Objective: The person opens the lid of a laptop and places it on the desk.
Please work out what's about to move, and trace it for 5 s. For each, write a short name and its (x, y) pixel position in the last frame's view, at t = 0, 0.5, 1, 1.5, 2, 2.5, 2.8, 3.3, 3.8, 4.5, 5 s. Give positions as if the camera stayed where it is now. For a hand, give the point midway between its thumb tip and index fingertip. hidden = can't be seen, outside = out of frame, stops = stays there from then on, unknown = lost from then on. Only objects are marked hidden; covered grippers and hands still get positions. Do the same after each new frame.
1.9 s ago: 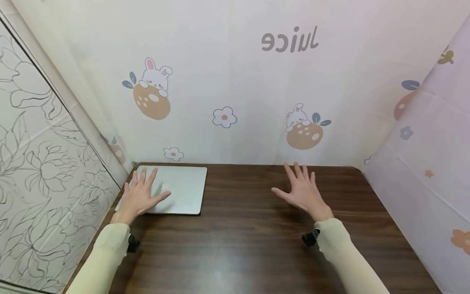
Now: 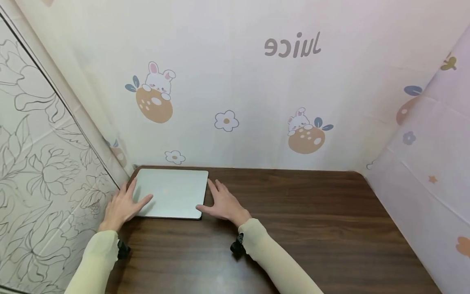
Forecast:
silver laptop: (167, 193) (167, 193) (167, 193) (168, 192) (168, 192) (173, 193) (177, 194) (180, 195) (181, 195) (182, 195) (186, 196)
left hand: (148, 187) (150, 190) (155, 192) (159, 195) (162, 196) (168, 197) (172, 198) (175, 198) (171, 193) (175, 196) (180, 197)
right hand: (209, 193) (196, 197) (192, 199) (191, 198) (190, 199) (197, 201) unknown

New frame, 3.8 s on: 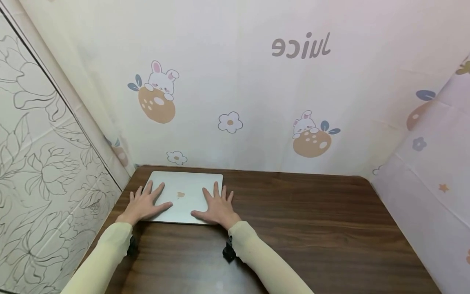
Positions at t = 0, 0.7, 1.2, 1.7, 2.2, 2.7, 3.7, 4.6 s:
silver laptop: (182, 197) (184, 197) (188, 198) (193, 199) (197, 200) (202, 201) (210, 202) (217, 204)
left hand: (172, 194) (176, 197) (182, 199) (187, 200) (191, 201) unknown

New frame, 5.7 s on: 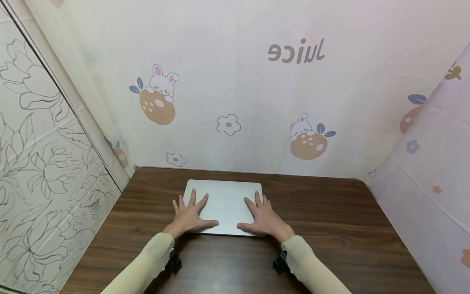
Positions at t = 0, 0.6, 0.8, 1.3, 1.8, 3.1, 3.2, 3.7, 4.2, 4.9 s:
silver laptop: (223, 207) (228, 208) (229, 208) (231, 209) (232, 209) (235, 209) (236, 209) (240, 211) (242, 211) hidden

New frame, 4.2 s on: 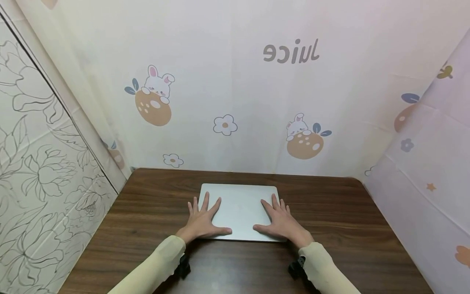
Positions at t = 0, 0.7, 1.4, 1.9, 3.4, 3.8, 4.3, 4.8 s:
silver laptop: (239, 212) hidden hidden (248, 211) stops

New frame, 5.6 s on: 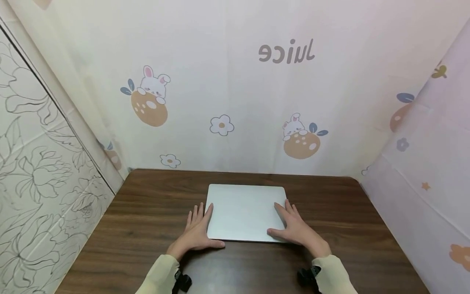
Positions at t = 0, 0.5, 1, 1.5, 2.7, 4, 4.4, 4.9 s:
right hand: (279, 218) (281, 226) (271, 232) (259, 233) (260, 233) (261, 232) stops

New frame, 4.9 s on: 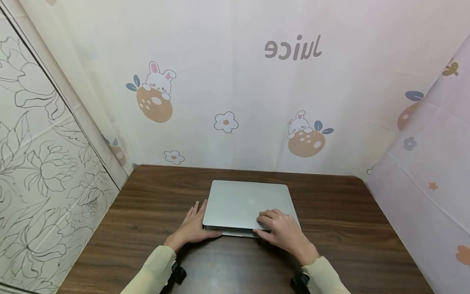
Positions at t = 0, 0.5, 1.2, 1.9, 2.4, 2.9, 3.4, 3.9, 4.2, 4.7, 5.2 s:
right hand: (263, 227) (263, 223) (264, 220) (264, 218) (264, 216) (263, 217) (262, 217) (263, 215) (263, 212) (263, 207) (263, 205)

